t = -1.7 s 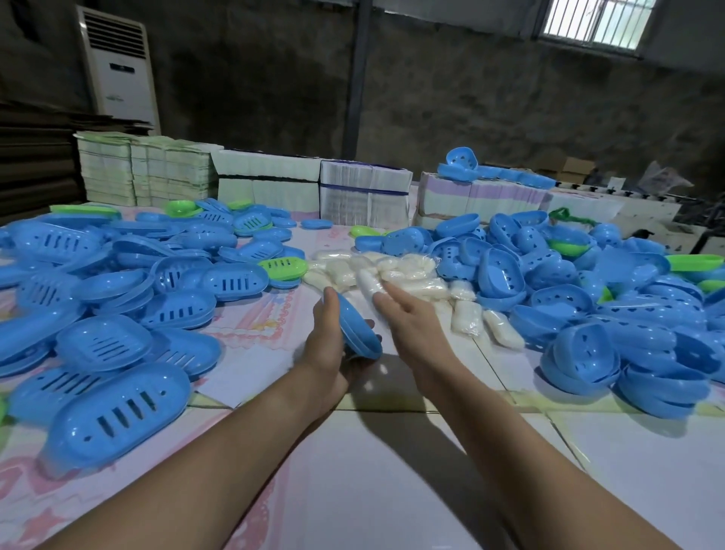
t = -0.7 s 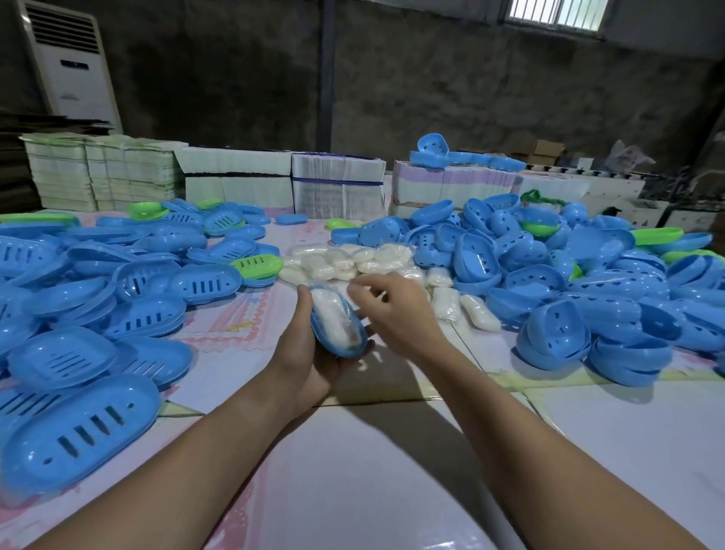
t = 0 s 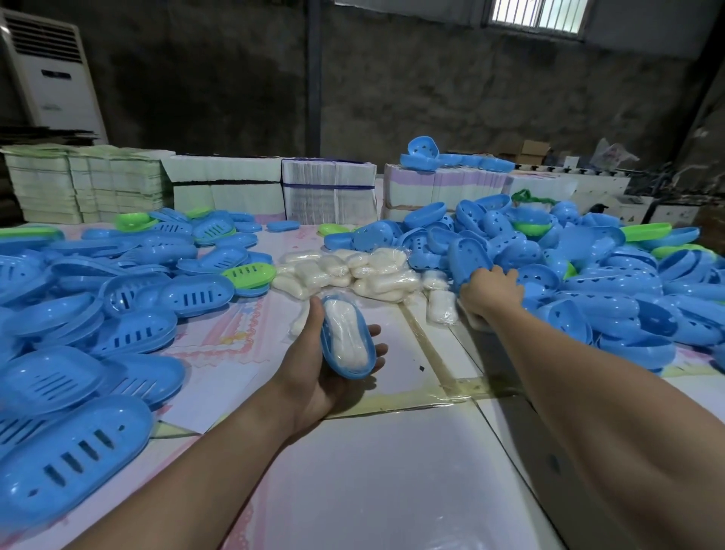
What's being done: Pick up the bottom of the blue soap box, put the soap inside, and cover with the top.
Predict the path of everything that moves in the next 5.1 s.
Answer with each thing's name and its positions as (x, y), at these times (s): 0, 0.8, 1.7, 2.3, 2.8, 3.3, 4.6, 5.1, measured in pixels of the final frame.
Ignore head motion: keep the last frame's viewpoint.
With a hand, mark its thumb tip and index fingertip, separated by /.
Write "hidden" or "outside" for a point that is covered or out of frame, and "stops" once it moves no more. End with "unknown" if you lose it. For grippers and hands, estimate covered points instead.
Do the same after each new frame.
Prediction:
blue slotted soap box bottom: (347, 340) (346, 339) (344, 338) (339, 340) (332, 346) (350, 357) (334, 349) (330, 340)
blue perforated soap box lid: (468, 260) (457, 262) (466, 277) (357, 284) (359, 296) (368, 317) (344, 342) (339, 338)
left hand: (313, 297)/(376, 332) (312, 296)/(377, 332) (312, 297)/(370, 331) (308, 293)/(356, 303) (335, 302)/(345, 303) (329, 292)/(362, 308) (315, 297)/(349, 313) (312, 292)/(349, 307)
right hand: (476, 291)/(479, 290) (477, 287)/(467, 285) (468, 249)/(476, 260) (386, 271)/(367, 276) (384, 297)/(367, 275) (358, 303)/(365, 288) (335, 328)/(336, 303) (333, 329)/(340, 297)

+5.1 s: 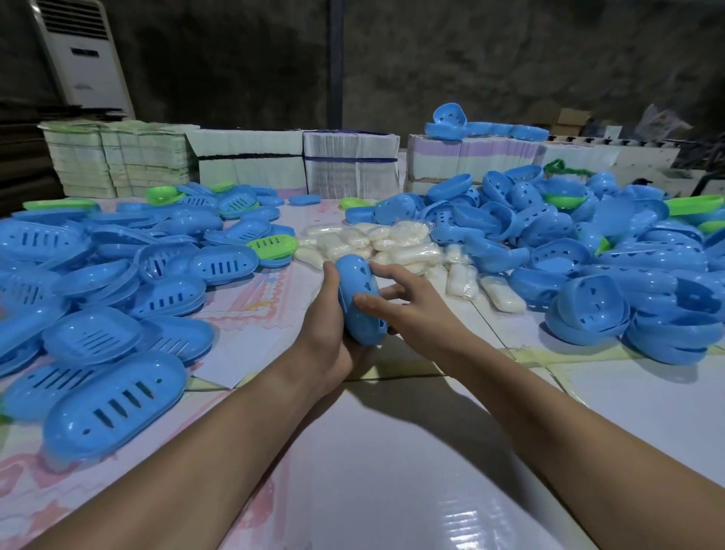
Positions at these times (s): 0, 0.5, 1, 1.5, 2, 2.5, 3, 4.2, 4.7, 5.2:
blue slotted soap box bottom: (351, 308) (378, 304) hidden hidden hidden hidden hidden hidden hidden hidden
blue perforated soap box lid: (360, 298) (392, 296) (724, 355) outside outside outside hidden hidden hidden hidden
blue slotted soap box bottom: (168, 296) (168, 296) (168, 296) (168, 296) (168, 296) (168, 296) (168, 296) (335, 275) (355, 304) (344, 300)
white wrapped soap bar: (461, 281) (461, 281) (461, 281) (461, 281) (461, 281) (461, 281) (461, 281) (461, 281) (461, 281) (443, 274)
left hand: (333, 260)/(370, 276) (345, 255)/(399, 266) (369, 273)/(402, 287) (351, 274)/(390, 292) (339, 291)/(372, 292) (361, 275)/(397, 297) (345, 278)/(358, 282) (356, 242)/(332, 267) (337, 278)/(370, 283) (326, 276)/(354, 280)
right hand: (354, 296)/(361, 266) (380, 297)/(385, 257) (679, 366)/(689, 312) outside outside (498, 256)/(487, 249) (376, 290)/(363, 283) (381, 279)/(370, 283) (440, 297)/(447, 287) (440, 282)/(441, 276)

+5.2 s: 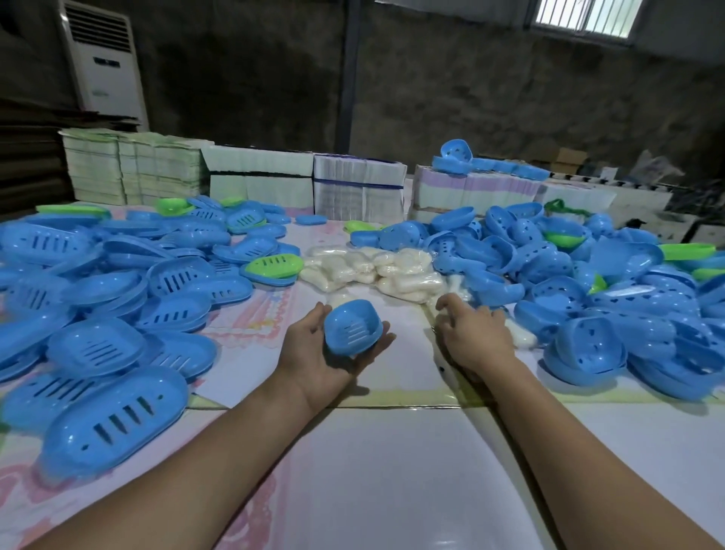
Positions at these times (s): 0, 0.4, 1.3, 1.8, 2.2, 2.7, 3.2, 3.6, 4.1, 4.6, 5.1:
white wrapped soap bar: (445, 304) (394, 303) (348, 319) (348, 325) (345, 324) (345, 334) (345, 326) (345, 324) hidden hidden hidden
blue perforated soap box lid: (494, 288) (494, 288) (494, 288) (490, 291) (449, 284) (375, 314) (377, 321) (383, 319) (373, 319) (380, 319) (385, 324)
left hand: (333, 300)/(360, 306) (321, 299)/(365, 311) (332, 304)/(369, 309) (326, 310)/(369, 320) (322, 306)/(370, 318) (330, 298)/(370, 304) (330, 295)/(380, 305) (329, 300)/(369, 307) (354, 298)/(370, 297) (369, 301)/(373, 282) (379, 303)/(372, 286)
right hand: (443, 312)/(443, 306) (392, 306)/(385, 296) (354, 341)/(356, 317) (485, 313)/(492, 280) (451, 295)/(460, 283) (388, 314)/(388, 298) (367, 341)/(382, 292) (373, 314)/(396, 286) (366, 316)/(384, 280) (376, 320)/(383, 279) (380, 324)/(381, 286)

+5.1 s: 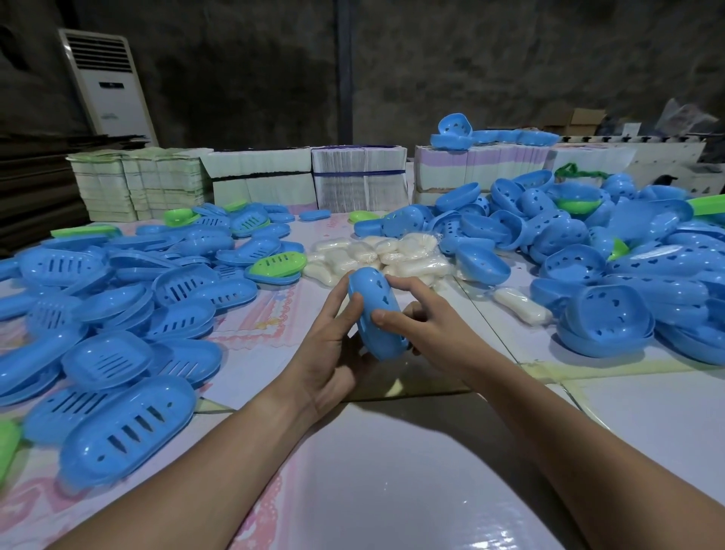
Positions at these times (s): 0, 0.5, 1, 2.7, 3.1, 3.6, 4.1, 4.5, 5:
blue perforated soap box lid: (377, 313) (375, 311) (421, 326) outside outside hidden hidden hidden hidden
blue slotted soap box bottom: (180, 318) (180, 318) (180, 318) (180, 318) (180, 318) (180, 318) (203, 307) (303, 316) (330, 323)
left hand: (371, 292)/(369, 275) (369, 286)/(368, 275) (376, 293)/(410, 283) (359, 316)/(387, 309) (380, 301)/(404, 303) (348, 287)/(357, 285) (229, 317)/(238, 296) (330, 342)/(350, 316) (342, 330)/(336, 326)
right hand: (375, 313)/(376, 275) (373, 313)/(377, 275) (394, 346)/(420, 273) outside (541, 263)/(532, 256) (395, 309)/(383, 302) (384, 320)/(372, 313) (389, 316)/(379, 310) (420, 303)/(407, 295)

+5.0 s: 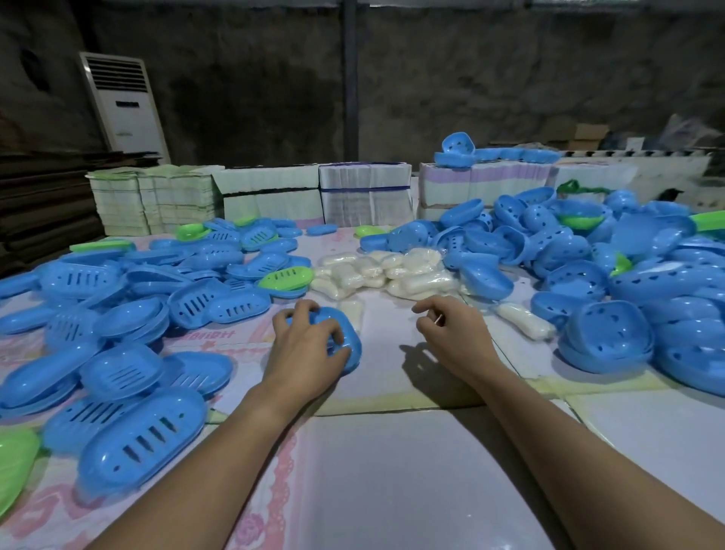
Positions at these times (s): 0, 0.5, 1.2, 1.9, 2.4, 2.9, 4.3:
blue slotted soap box bottom: (336, 338) (371, 339) (379, 332) (398, 339) (392, 340) (383, 351) (394, 349)
white wrapped soap bar: (526, 321) hidden hidden (391, 314) (387, 331) (381, 343) (386, 343)
blue perforated soap box lid: (486, 280) (486, 280) (486, 280) (486, 280) (486, 280) (479, 289) (412, 319)
left hand: (348, 344)/(342, 340) (345, 350)/(365, 311) (347, 306)/(397, 330) (403, 334)/(388, 295) (389, 333)/(388, 304) (394, 358)/(394, 328) (376, 323)/(410, 322)
right hand: (424, 318)/(412, 310) (485, 329)/(491, 308) (480, 326)/(481, 294) (385, 313)/(392, 297) (393, 316)/(390, 303) (490, 315)/(482, 297) (399, 312)/(411, 287)

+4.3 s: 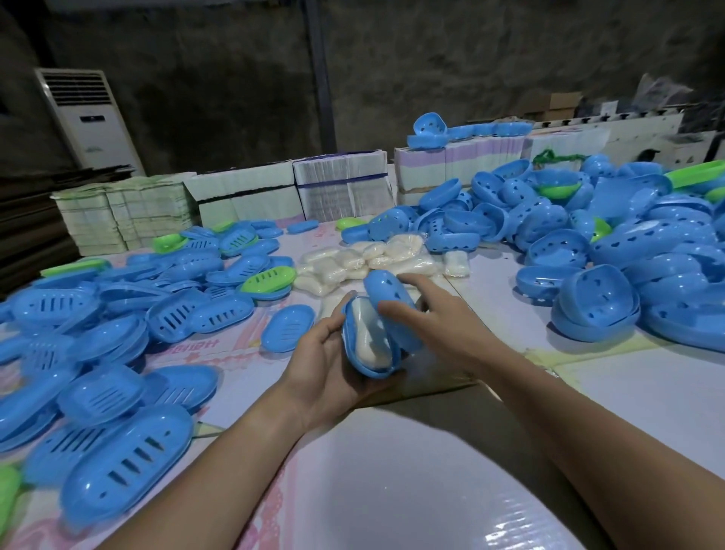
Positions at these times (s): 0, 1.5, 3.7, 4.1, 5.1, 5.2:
blue perforated soap box lid: (393, 307) (372, 320) outside outside hidden hidden
blue slotted soap box bottom: (288, 328) (288, 328) (288, 328) (288, 328) (290, 309) (285, 300)
left hand: (357, 315)/(392, 310) (365, 299)/(371, 286) (348, 314)/(359, 303) (365, 317)/(383, 316) (276, 328)/(282, 315) (288, 322)/(286, 307)
right hand: (378, 302)/(390, 275) (357, 308)/(376, 281) (622, 221)/(614, 230) (381, 275)/(375, 283) (379, 314)/(369, 312) (380, 314)/(370, 310)

